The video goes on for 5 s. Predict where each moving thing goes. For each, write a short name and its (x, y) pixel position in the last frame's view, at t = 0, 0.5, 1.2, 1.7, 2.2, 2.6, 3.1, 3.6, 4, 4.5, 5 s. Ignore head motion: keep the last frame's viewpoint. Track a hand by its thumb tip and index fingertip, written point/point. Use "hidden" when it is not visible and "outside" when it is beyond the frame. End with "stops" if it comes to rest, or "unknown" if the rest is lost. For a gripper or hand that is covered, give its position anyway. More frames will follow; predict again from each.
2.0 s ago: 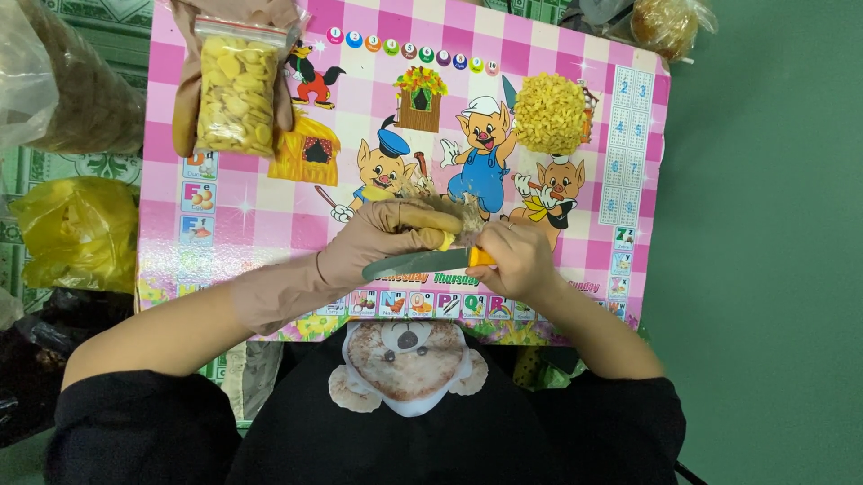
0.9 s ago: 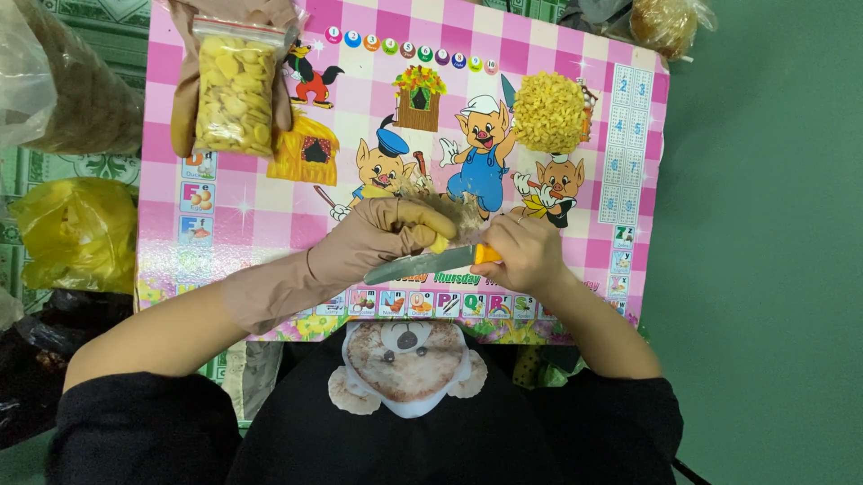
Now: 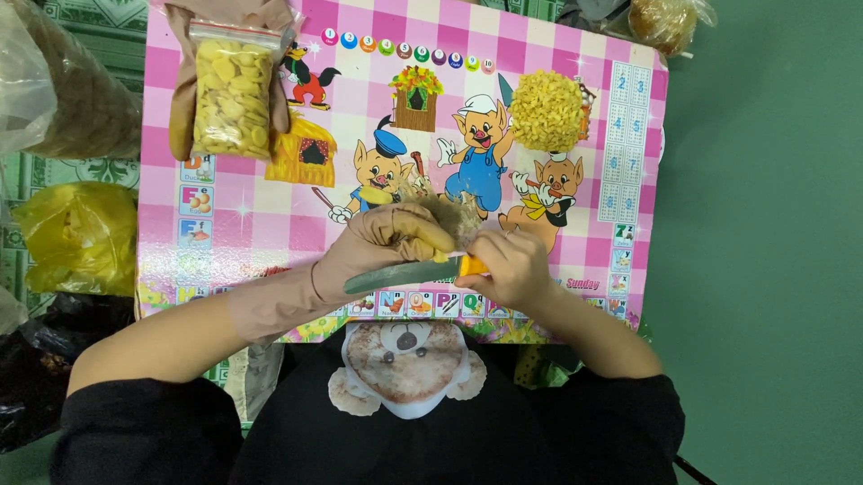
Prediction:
knife with orange handle: (440, 269) (450, 257) (443, 265) (458, 254) (438, 265) (454, 251) (457, 250) (450, 261) (439, 276) (444, 285) (450, 295)
small peeled ginger piece: (440, 255) (431, 249) (433, 254) (427, 252) (431, 256) (429, 246) (439, 239) (430, 255) (438, 263) (438, 276) (445, 287)
left hand: (427, 253)/(436, 237) (423, 247)/(438, 238) (425, 250)/(440, 248) (422, 238)/(436, 241) (426, 240)/(441, 242) (421, 233)/(436, 233) (422, 223)/(444, 219) (415, 256)/(426, 252) (421, 252)/(438, 237) (420, 267)/(416, 286) (422, 276)/(422, 295)
right hand: (455, 285)/(475, 254) (464, 274)/(483, 239) (455, 280)/(475, 244) (468, 269)/(494, 233) (456, 278)/(478, 247) (465, 265)/(492, 230) (471, 268)/(487, 232) (464, 280)/(474, 244) (454, 292)/(471, 255) (458, 305)/(470, 260) (466, 312)/(472, 264)

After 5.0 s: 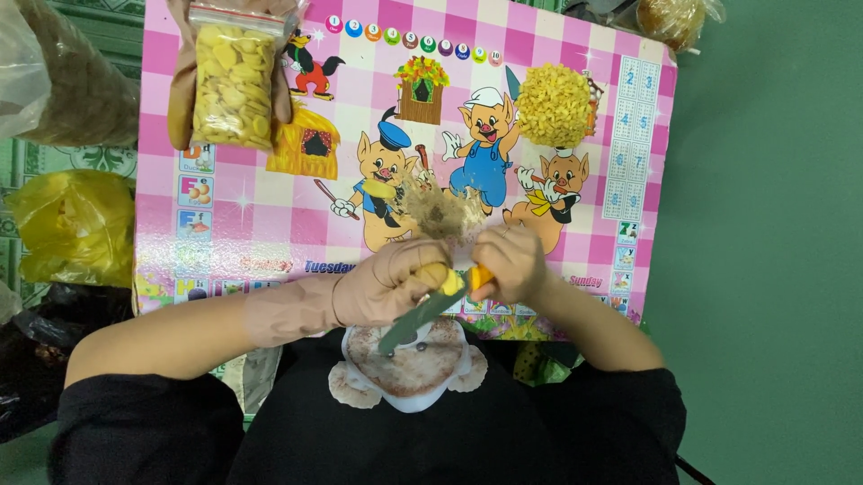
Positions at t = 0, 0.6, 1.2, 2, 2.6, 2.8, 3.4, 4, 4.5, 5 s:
knife with orange handle: (456, 290) (467, 269) (446, 268) (446, 273) (457, 270) (450, 271) (453, 263) (449, 255) (452, 240) (454, 235)
small peeled ginger piece: (452, 282) (468, 251) (453, 255) (452, 264) (458, 255) (454, 257) (457, 249) (456, 243) (455, 234) (458, 226)
left hand: (432, 270)/(430, 289) (411, 257)/(435, 275) (461, 277)/(471, 230) (458, 284)/(466, 249) (429, 239)/(456, 234) (438, 258)/(430, 267) (438, 264)/(450, 262) (432, 262)/(449, 222) (440, 243)/(460, 221) (448, 232)/(463, 216)
right hand: (472, 307)/(477, 259) (485, 288)/(485, 244) (465, 283)/(472, 238) (463, 290)/(475, 243) (469, 287)/(481, 246) (464, 289)/(476, 249) (468, 282)/(478, 244) (470, 266)/(485, 238) (461, 240)/(483, 231) (464, 242)/(495, 230)

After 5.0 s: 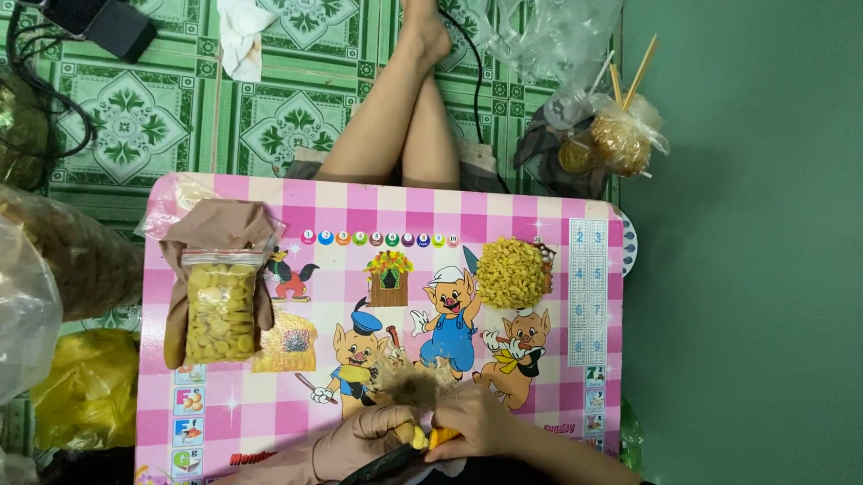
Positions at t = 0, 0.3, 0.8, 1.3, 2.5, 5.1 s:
knife with orange handle: (415, 447) (418, 454) (416, 446) (422, 427) (445, 395) (445, 371)
small peeled ginger piece: (418, 438) (419, 445) (415, 436) (426, 416) (433, 392) (446, 364)
left hand: (410, 443)/(421, 434) (411, 445)/(424, 440) (406, 436)/(416, 438) (375, 393)/(387, 377) (447, 127)/(436, 77) (180, 184)/(166, 186)
right hand: (423, 458)/(453, 432) (424, 466)/(452, 435) (425, 457)/(442, 428) (433, 438)/(450, 422) (443, 416)/(465, 415) (457, 395)/(450, 402)

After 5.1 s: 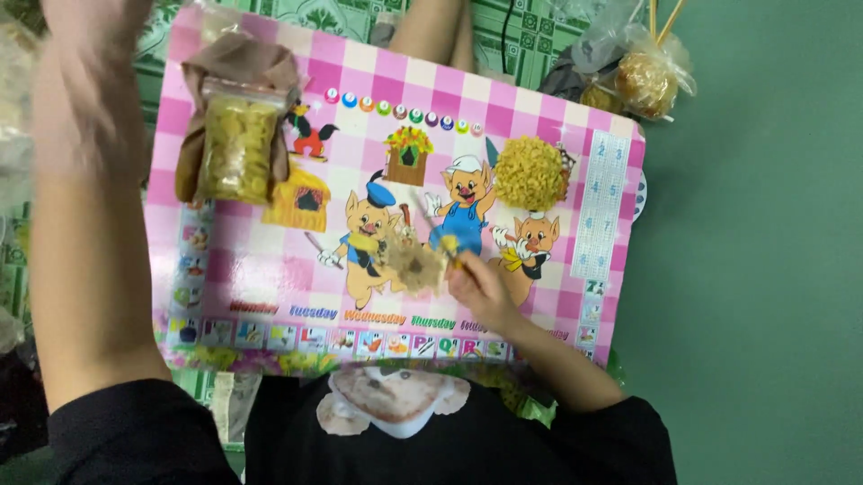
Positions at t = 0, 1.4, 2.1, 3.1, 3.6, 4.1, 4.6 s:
knife with orange handle: (448, 251) (424, 293) (445, 290) (456, 287) (454, 287) (447, 285) (447, 287)
small peeled ginger piece: (449, 244) hidden hidden (402, 291) (395, 289) stops
left hand: (200, 16)/(187, 12) (413, 303)/(412, 278) (414, 295)/(396, 284) (406, 296)/(398, 278) (416, 297)/(400, 269) (406, 290)/(382, 275) (407, 291)/(387, 271)
right hand: (459, 271)/(452, 282) (431, 300)/(425, 279) (439, 301)/(421, 294) (478, 302)/(463, 298) (478, 299)/(462, 296) (473, 296)/(457, 292) (473, 300)/(455, 295)

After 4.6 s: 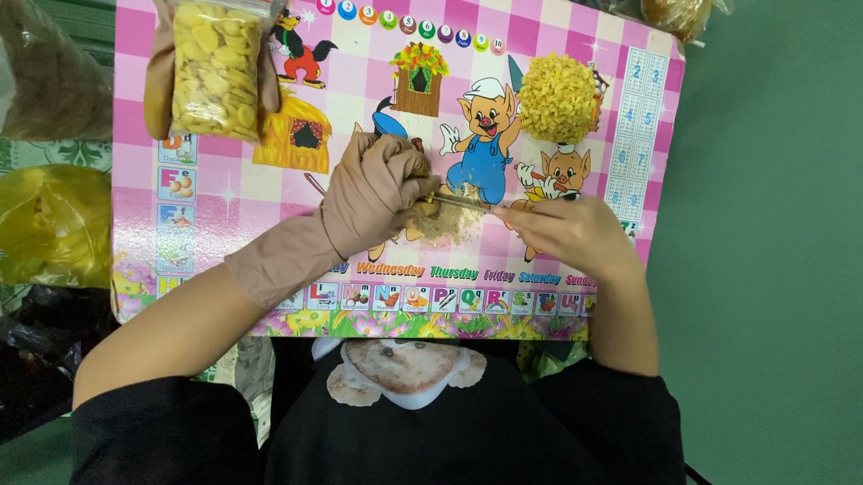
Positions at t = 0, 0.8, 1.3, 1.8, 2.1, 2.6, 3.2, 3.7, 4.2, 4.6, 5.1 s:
knife with orange handle: (487, 207) (488, 212) (478, 217) (475, 209) (476, 206) (476, 205) (471, 211) (467, 216) (465, 217) (462, 224) (462, 216)
left hand: (442, 208)/(422, 184) (438, 182)/(420, 173) (423, 207)/(426, 172) (424, 223)/(435, 167) (425, 225)/(434, 173) (426, 227)/(433, 174) (426, 230)/(427, 174) (424, 229)/(428, 165) (420, 232)/(429, 159) (421, 238)/(427, 156) (426, 237)/(433, 151)
right hand: (516, 223)/(496, 216) (514, 227)/(499, 220) (505, 230)/(483, 219) (504, 221)/(482, 212) (505, 218)/(484, 211) (505, 215)/(483, 209) (500, 225)/(474, 212) (501, 235)/(469, 215) (499, 234)/(468, 214) (487, 247)/(462, 226) (485, 241)/(459, 216)

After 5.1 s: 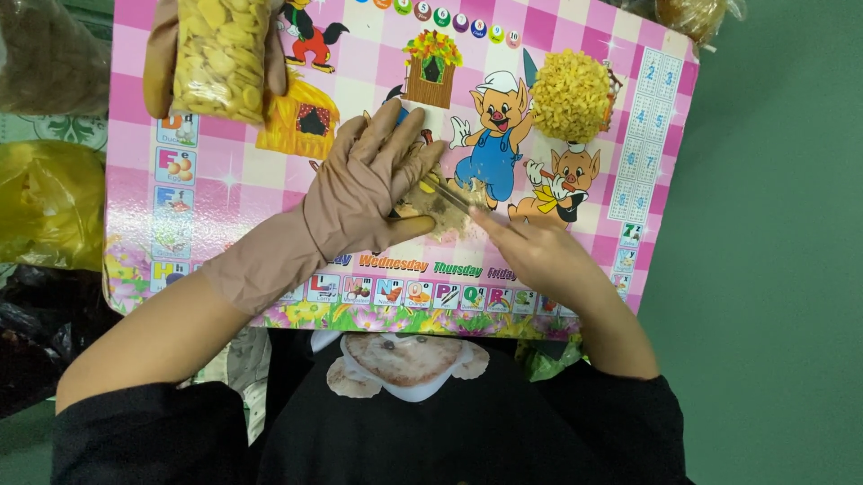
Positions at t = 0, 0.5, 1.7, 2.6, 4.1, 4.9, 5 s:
knife with orange handle: (471, 209) (470, 207) (482, 209) (531, 195) (492, 218) (483, 226) (487, 225)
left hand: (434, 229)/(445, 140) (434, 225)/(442, 138) (422, 205)/(441, 167) (443, 200)/(455, 168) (432, 206)/(443, 162) (429, 206)/(442, 144) (433, 208)/(444, 133)
right hand: (493, 235)/(468, 209) (495, 232)/(469, 203) (549, 251)/(490, 205) (554, 213)/(499, 186) (507, 230)/(483, 203) (499, 234)/(478, 212) (500, 235)/(477, 210)

